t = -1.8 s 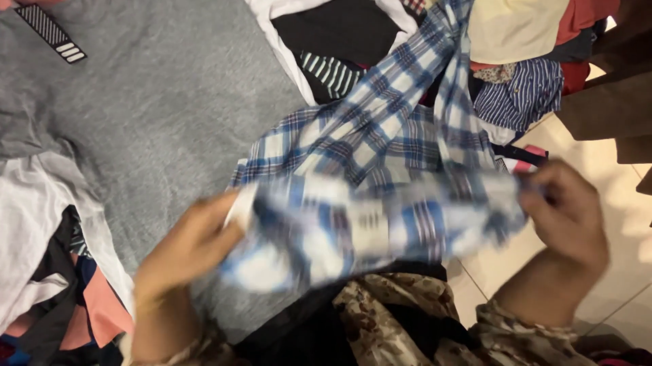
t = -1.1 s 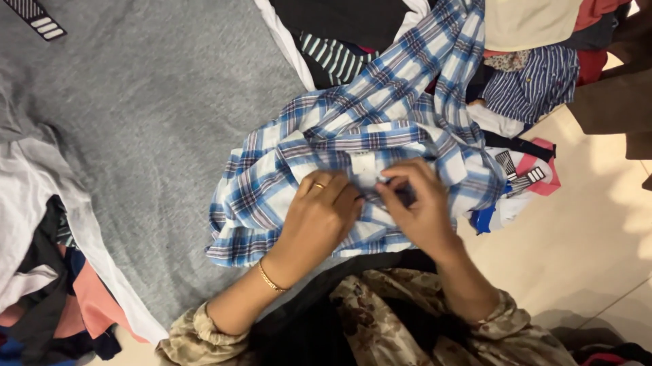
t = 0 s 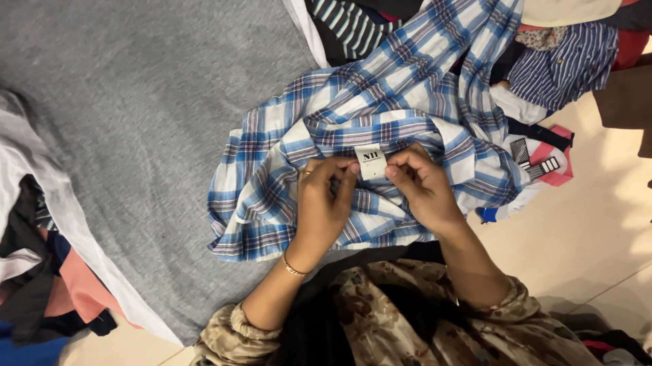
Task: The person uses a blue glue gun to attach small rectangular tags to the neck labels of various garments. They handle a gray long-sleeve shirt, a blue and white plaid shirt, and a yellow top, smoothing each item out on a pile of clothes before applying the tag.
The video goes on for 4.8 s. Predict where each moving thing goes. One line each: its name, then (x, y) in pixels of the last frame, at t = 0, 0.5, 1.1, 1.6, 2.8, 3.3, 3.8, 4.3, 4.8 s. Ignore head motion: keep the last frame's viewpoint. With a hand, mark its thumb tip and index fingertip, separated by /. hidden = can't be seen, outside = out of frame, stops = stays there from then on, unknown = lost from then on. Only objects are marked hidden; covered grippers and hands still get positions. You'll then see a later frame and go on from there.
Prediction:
blue and white plaid shirt: (367, 150) (367, 150) (367, 150) (365, 149) (365, 158) (384, 158) (376, 162) (350, 159) (345, 157)
black and white striped hang tag: (542, 168) (542, 168) (542, 168) (542, 168) hidden (538, 165) (609, 151) (511, 149) (428, 184)
left hand: (355, 167)/(353, 168) (356, 166)/(355, 165) (356, 165)/(357, 163) (354, 168)/(353, 162) (365, 163)/(356, 173) (369, 166)/(364, 173) (367, 168)/(364, 173) (363, 176)/(360, 179) (360, 178)/(359, 172)
right hand: (388, 166)/(385, 171) (389, 165)/(386, 171) (390, 167)/(388, 174) (386, 167)/(387, 173) (517, 148)/(521, 153) (530, 165)/(553, 168) (603, 156)/(614, 158) (502, 165)/(509, 148) (433, 171)/(437, 160)

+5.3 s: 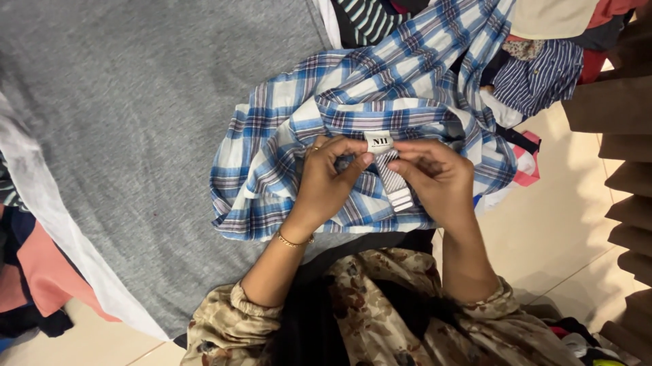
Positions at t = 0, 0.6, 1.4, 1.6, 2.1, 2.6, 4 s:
blue tagging gun: (472, 206) (472, 206) (472, 206) (468, 209) (554, 181) (459, 187) (437, 166)
right hand: (385, 165)/(394, 145) (376, 156)/(384, 137) (512, 174)/(512, 174) (462, 197)/(482, 181) (547, 180)/(565, 179) (440, 204)/(428, 188) (411, 185)/(407, 182)

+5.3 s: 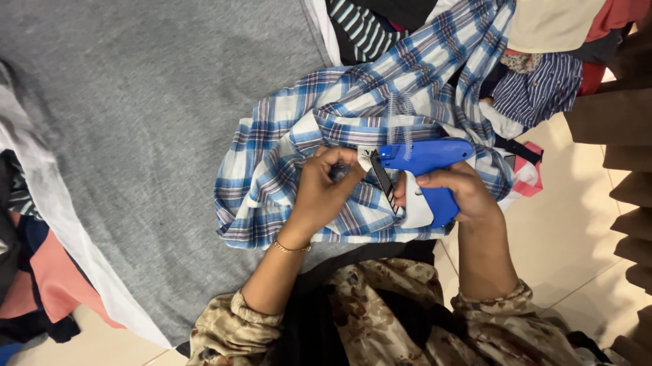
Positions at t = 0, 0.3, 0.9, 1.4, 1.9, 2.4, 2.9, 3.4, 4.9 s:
black and white striped hang tag: (384, 183) (385, 182) (382, 182) (376, 183) (374, 182) (377, 196) (379, 201) (376, 196) (369, 192)
blue tagging gun: (426, 169) (427, 168) (425, 168) (418, 167) (421, 168) (431, 180) (424, 185) (421, 181) (542, 164)
left hand: (367, 167)/(365, 163) (368, 167)/(364, 160) (366, 164)/(360, 158) (365, 164)/(361, 157) (360, 162)/(361, 158) (368, 170)/(362, 163) (357, 178)/(359, 167) (355, 172)/(354, 170) (350, 172)/(350, 174)
right hand: (415, 182)/(396, 163) (412, 183)/(397, 158) (410, 185)/(394, 162) (402, 184)/(389, 171) (397, 187)/(387, 177) (392, 191)/(404, 203) (389, 196)/(394, 213) (391, 196)/(383, 201) (503, 167)/(544, 155)

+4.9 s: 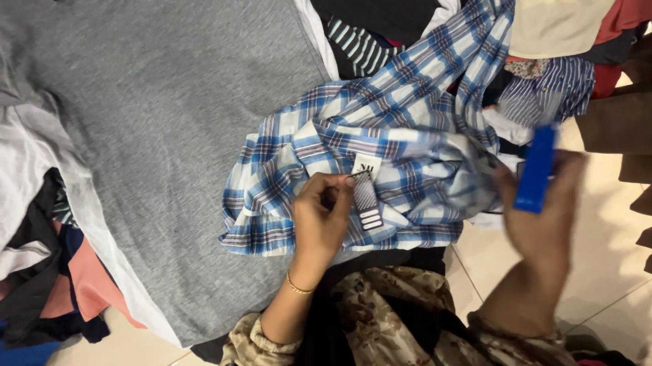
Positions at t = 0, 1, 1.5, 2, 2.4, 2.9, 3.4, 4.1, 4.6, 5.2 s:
blue and white plaid shirt: (362, 155) (361, 160) (360, 163) (366, 172) (369, 179) (377, 177) (409, 167) (337, 214) (214, 159) (166, 40)
black and white striped hang tag: (366, 200) (373, 196) (389, 177) hidden hidden hidden hidden hidden hidden outside
blue tagging gun: (536, 169) (511, 208) (511, 208) (511, 208) (511, 208) (511, 208) (511, 208) (511, 208) hidden hidden
left hand: (347, 181)/(348, 183) (361, 230)/(361, 185) (350, 234)/(369, 229) (316, 191)/(309, 165) (286, 179)/(277, 169) (286, 196)/(279, 179) (283, 214)/(275, 193) (68, 343)/(77, 345) outside outside
right hand: (501, 174)/(542, 160) (444, 239)/(450, 233) (389, 181)/(398, 164) (422, 193)/(420, 186) (460, 168)/(469, 144) (482, 145)/(492, 141) outside/(642, 116) (487, 73)/(482, 77) outside outside

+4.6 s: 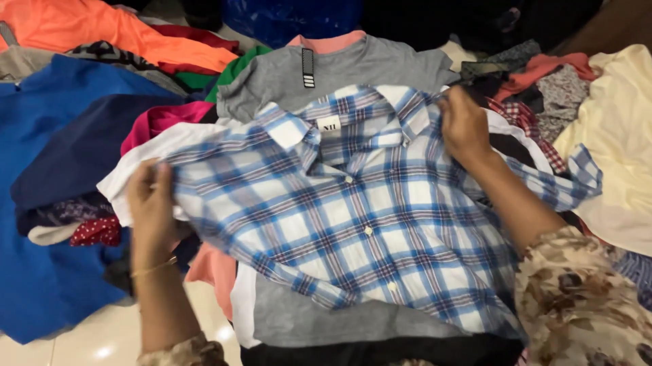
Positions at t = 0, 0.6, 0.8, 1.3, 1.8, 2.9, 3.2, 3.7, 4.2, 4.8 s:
blue and white plaid shirt: (362, 208) (349, 130) (346, 134) (344, 128) (355, 142) (351, 175) stops
left hand: (166, 168)/(172, 166) (207, 51)/(203, 58) (232, 65)/(220, 65) (264, 116)/(242, 120) (333, 206)/(313, 185) (265, 300)/(227, 290) (307, 307)/(263, 283) (282, 280)/(239, 261) (276, 282)/(234, 279) (240, 261)/(230, 259)
right hand: (444, 103)/(444, 104) (431, 21)/(436, 22) (413, 43)/(418, 38) (407, 91)/(417, 87) (401, 260)/(407, 264) unknown

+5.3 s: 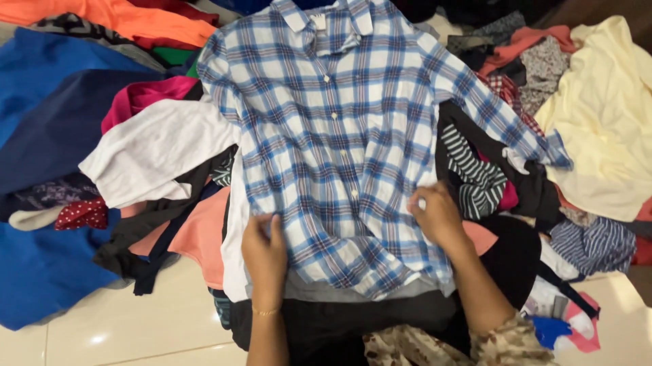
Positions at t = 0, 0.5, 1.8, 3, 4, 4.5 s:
blue and white plaid shirt: (338, 150) (341, 166) (339, 152) stops
left hand: (275, 218)/(270, 217) (204, 269)/(205, 274) (328, 86)/(312, 65) (321, 72)/(321, 73) stops
right hand: (410, 210)/(415, 197) (503, 201)/(503, 195) (344, 80)/(344, 74) (326, 65)/(323, 63) (325, 73)/(327, 68) (330, 74)/(336, 72)

